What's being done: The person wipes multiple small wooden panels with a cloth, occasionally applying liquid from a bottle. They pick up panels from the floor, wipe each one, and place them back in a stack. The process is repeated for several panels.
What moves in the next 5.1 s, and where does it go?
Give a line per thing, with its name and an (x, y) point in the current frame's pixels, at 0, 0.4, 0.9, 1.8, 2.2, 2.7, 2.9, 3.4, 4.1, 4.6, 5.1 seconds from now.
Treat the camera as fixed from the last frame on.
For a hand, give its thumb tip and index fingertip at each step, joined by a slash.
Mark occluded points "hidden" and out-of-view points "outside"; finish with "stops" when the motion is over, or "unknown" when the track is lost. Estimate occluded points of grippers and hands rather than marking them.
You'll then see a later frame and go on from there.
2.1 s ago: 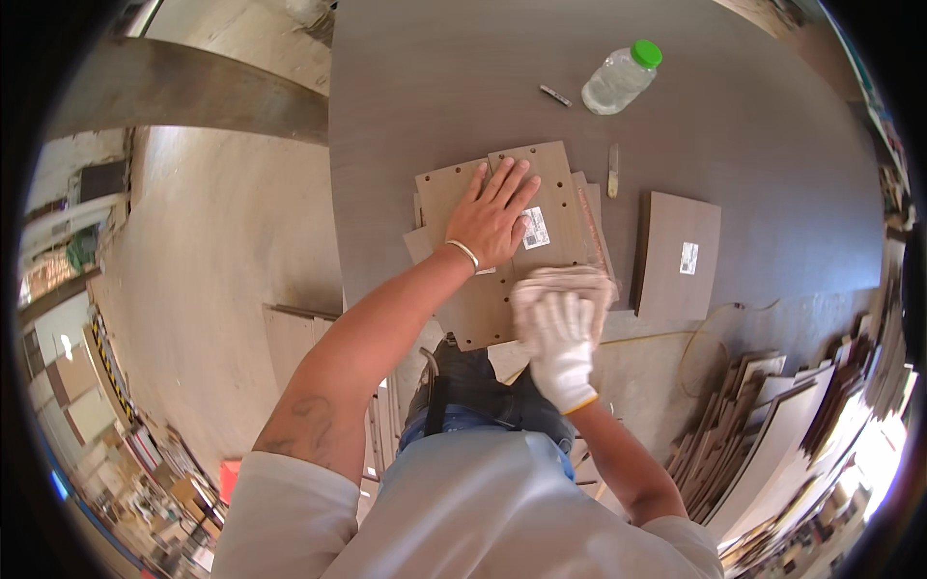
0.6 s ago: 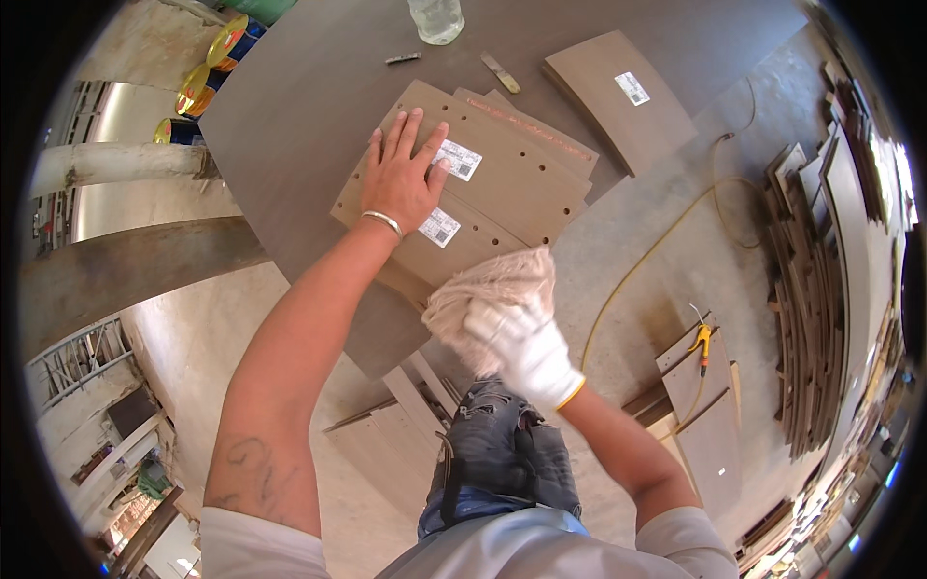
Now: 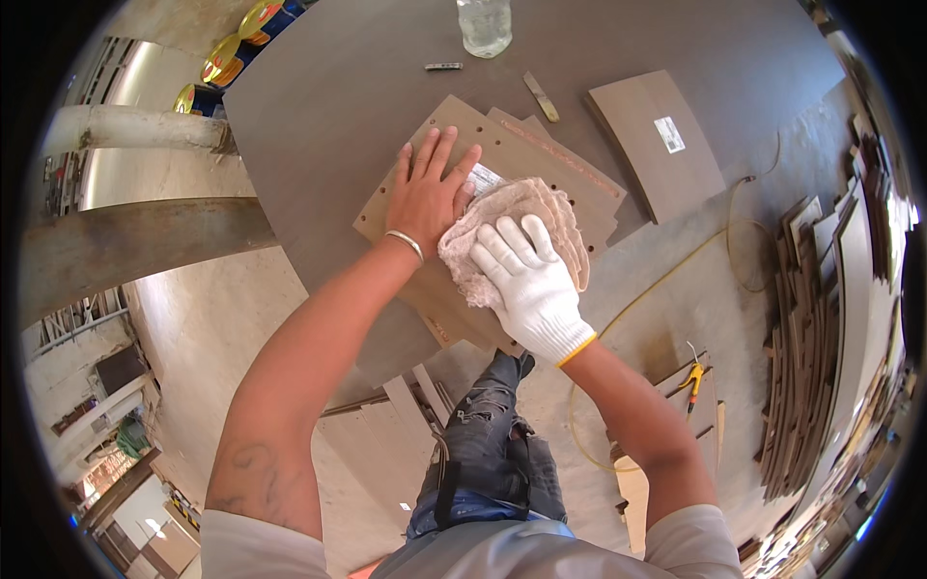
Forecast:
beige wiping cloth: (514, 236) (505, 219) (529, 220) (604, 307) (639, 188) (674, 192) (686, 192) (702, 180) (675, 167) (574, 119) (492, 66)
small brown wooden panel: (439, 271) (439, 271) (439, 271) (455, 261) (423, 263) (430, 261) (433, 258) (433, 258) (432, 261) (441, 242) (439, 249)
small brown wooden panel: (500, 188) (500, 188) (500, 188) (500, 188) (500, 188) (500, 188) (500, 188) (499, 181) (494, 170) stops
left hand: (470, 185)/(474, 147) (461, 182)/(466, 149) (464, 186)/(465, 157) (523, 313)/(499, 327) (489, 339)/(462, 339) (499, 280)/(463, 257) (548, 258)/(487, 236) (569, 191)/(493, 199) (500, 242)/(453, 248) (546, 223)/(486, 222) (556, 194)/(501, 190)
right hand: (501, 301)/(492, 259) (492, 283)/(477, 244) (524, 282)/(507, 241) (632, 302)/(615, 285) (659, 183)/(637, 175) (695, 173)/(671, 169) (709, 167)/(683, 162) (724, 158)/(698, 152) (701, 139)/(672, 133) (584, 103)/(565, 105) (526, 91)/(502, 85)

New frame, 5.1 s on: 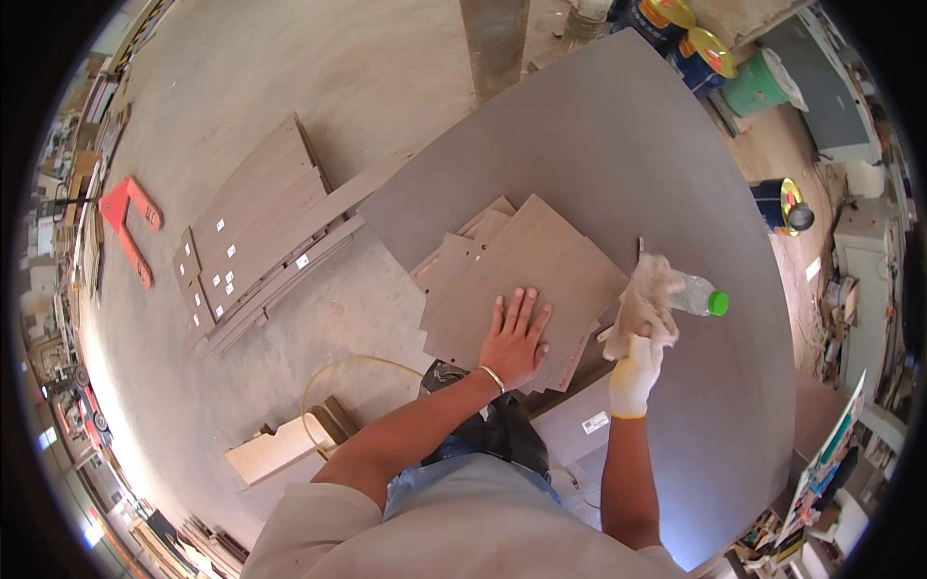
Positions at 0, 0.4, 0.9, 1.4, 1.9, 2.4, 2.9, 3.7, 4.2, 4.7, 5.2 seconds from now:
beige wiping cloth: (645, 304) (460, 297) (549, 192) (541, 193) (581, 248) (578, 263) (590, 237) (606, 257) (590, 284) (631, 319) (539, 374)
left hand: (546, 348)/(547, 307) (553, 346)/(547, 307) (550, 346)/(544, 307) (542, 349)/(538, 308) (540, 349)/(534, 307) (540, 349)/(534, 306) (541, 347)/(536, 304) (532, 343)/(525, 299) (527, 345)/(521, 301) (533, 330)/(555, 291) (541, 280)/(579, 260)
right hand: (624, 331)/(629, 309) (467, 329)/(449, 304) (505, 240)/(499, 211) (509, 235)/(511, 211) (557, 272)/(563, 250) (550, 283)/(560, 254) (556, 257)/(569, 234) (565, 278)/(576, 259) (559, 308)/(574, 284) (614, 334)/(639, 314) (504, 362)/(540, 358)

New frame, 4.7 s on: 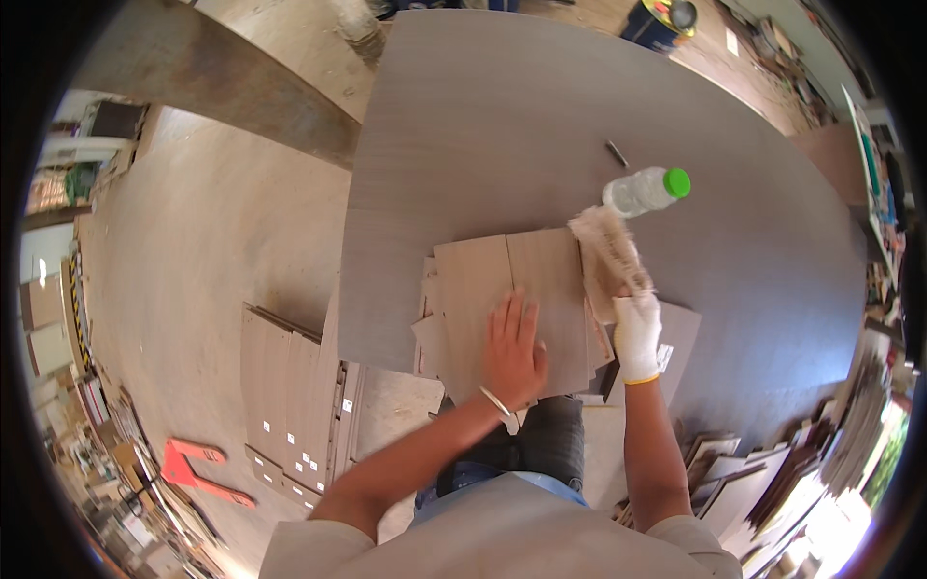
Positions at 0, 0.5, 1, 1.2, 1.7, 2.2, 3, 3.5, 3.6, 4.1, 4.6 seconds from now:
beige wiping cloth: (610, 261) (579, 365) (511, 364) (537, 343) (502, 389) (478, 395) (523, 385) (561, 357) (556, 372) (499, 401) (459, 456)
left hand: (539, 340)/(527, 296) (510, 295)/(525, 250) (509, 272)/(530, 241) (509, 270)/(530, 240) (512, 269)/(528, 234) (515, 275)/(532, 241) (511, 282)/(528, 249) (515, 277)/(532, 244) (515, 276)/(532, 243) (515, 265)/(527, 231) (513, 264)/(527, 231)
right hand: (606, 286)/(613, 249) (542, 379)/(566, 352) (476, 372)/(488, 350) (496, 348)/(510, 321) (478, 393)/(490, 372) (443, 422)/(448, 398) (485, 401)/(496, 373) (522, 380)/(541, 350) (524, 388)/(542, 359) (468, 422)/(475, 394) (489, 460)/(479, 437)

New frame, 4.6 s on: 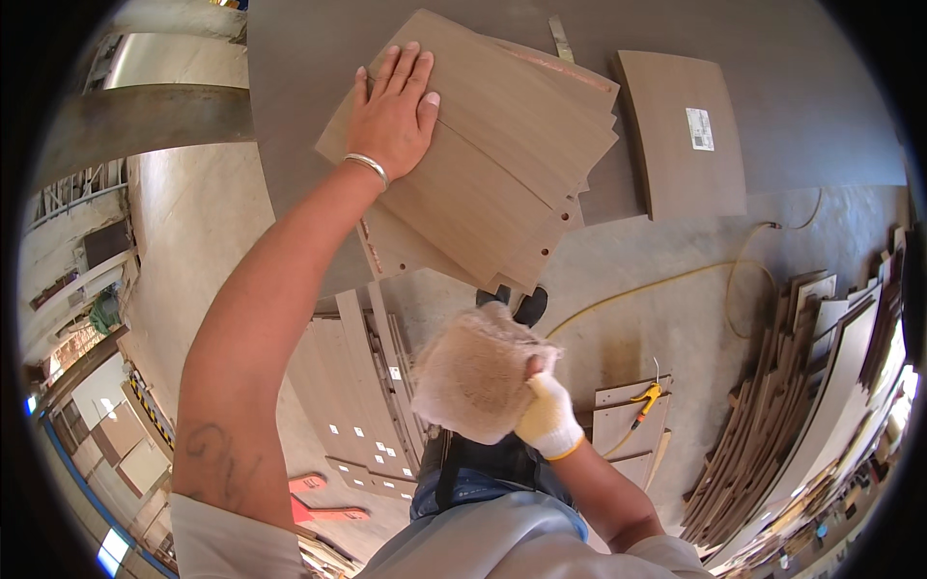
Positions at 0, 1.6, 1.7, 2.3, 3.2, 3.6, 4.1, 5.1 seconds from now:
beige wiping cloth: (481, 373) (700, 146) (681, 142) (683, 133) (683, 133) (683, 133) (670, 139) (701, 102)
small brown wooden panel: (442, 188) (442, 188) (442, 188) (420, 185) (414, 184) (411, 183) (416, 183) (496, 102)
left hand: (428, 92)/(424, 52) (419, 145)/(397, 105) (414, 158)/(385, 120) (512, 238)/(467, 180) (527, 248)/(500, 211) (528, 248)/(501, 208) (487, 262)/(444, 245) (493, 173)/(466, 178)
right hand: (530, 369)/(515, 344) (687, 202)/(707, 142) (670, 210)/(691, 145) (579, 160)/(580, 100) (575, 188)/(568, 129) (578, 186)/(568, 129) (649, 193)/(669, 122) (710, 146)/(703, 117)

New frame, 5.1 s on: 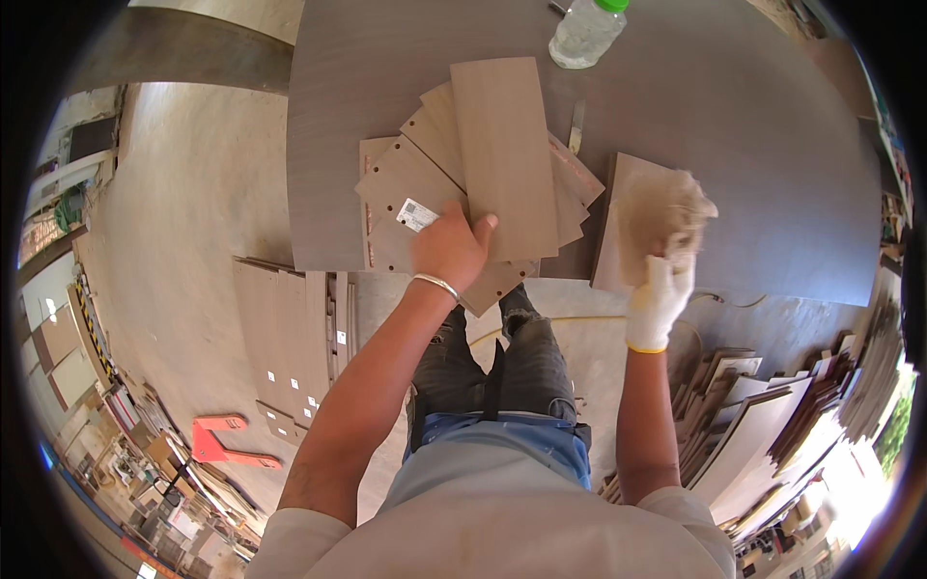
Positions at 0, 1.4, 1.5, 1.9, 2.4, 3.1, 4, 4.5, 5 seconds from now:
beige wiping cloth: (662, 221) (534, 108) (519, 86) (512, 110) (546, 196) (542, 158) (582, 326) (665, 230) (665, 230)
small brown wooden panel: (505, 159) (500, 160) (500, 160) (500, 160) (500, 160) (500, 160) (500, 160) (502, 164) (539, 162)
left hand: (483, 216)/(460, 211) (499, 172)/(495, 131) (497, 173)/(493, 133) (495, 178)/(491, 131) (504, 180)/(495, 129) (500, 175)/(503, 126) (499, 156)/(499, 118) (499, 214)/(462, 189) (540, 238)/(506, 229)
right hand: (656, 252)/(660, 228) (531, 156)/(533, 119) (522, 141)/(525, 106) (520, 164)/(519, 125) (536, 246)/(537, 211) (530, 202)/(530, 161) (624, 343)/(614, 322) (564, 226)/(589, 185) (561, 241)/(578, 214)

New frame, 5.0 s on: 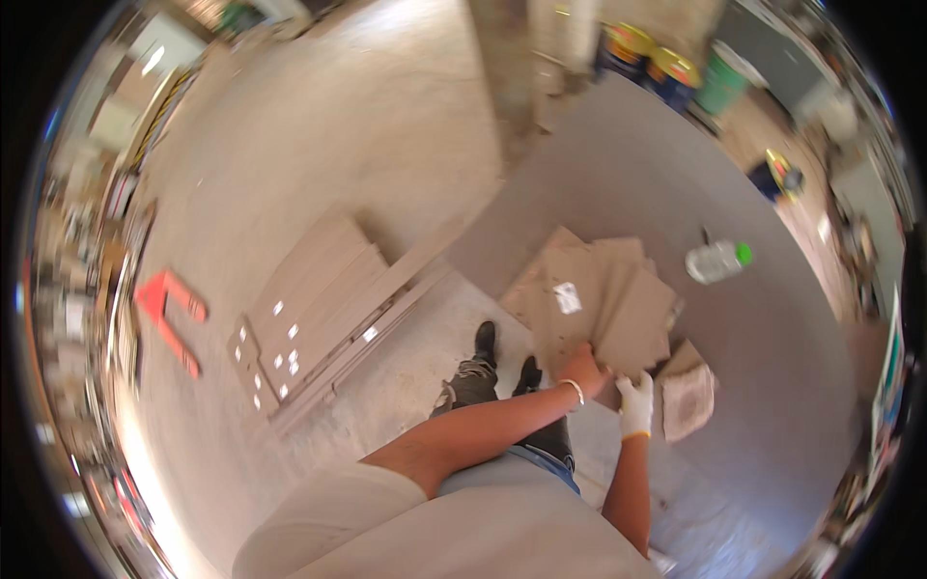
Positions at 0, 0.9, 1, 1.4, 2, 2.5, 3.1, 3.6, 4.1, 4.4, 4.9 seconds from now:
small brown wooden panel: (637, 321) (333, 343) (307, 329) (288, 379) (289, 381) (291, 379) (291, 379) (291, 379) (291, 379) hidden hidden
small brown wooden panel: hidden (313, 345) (300, 353) (280, 351) (263, 348) (273, 359) (263, 363) (281, 362) (294, 357) hidden hidden
left hand: (609, 367)/(588, 349) (337, 366)/(332, 363) (316, 376)/(307, 370) (298, 389)/(285, 381) (294, 383)/(283, 379) (323, 392)/(329, 399) (311, 393)/(312, 397) (313, 395)/(316, 404) (377, 380)/(379, 378) (430, 326)/(431, 325) (583, 337)/(600, 311)
right hand: (620, 377)/(635, 369) (392, 352)/(395, 335) (379, 364)/(383, 351) (332, 361)/(339, 352) (313, 374)/(304, 350) (311, 365)/(313, 346) (303, 375)/(305, 366) (367, 378)/(370, 369) (492, 420)/(498, 409) (539, 476)/(544, 468) (622, 438)/(637, 433)

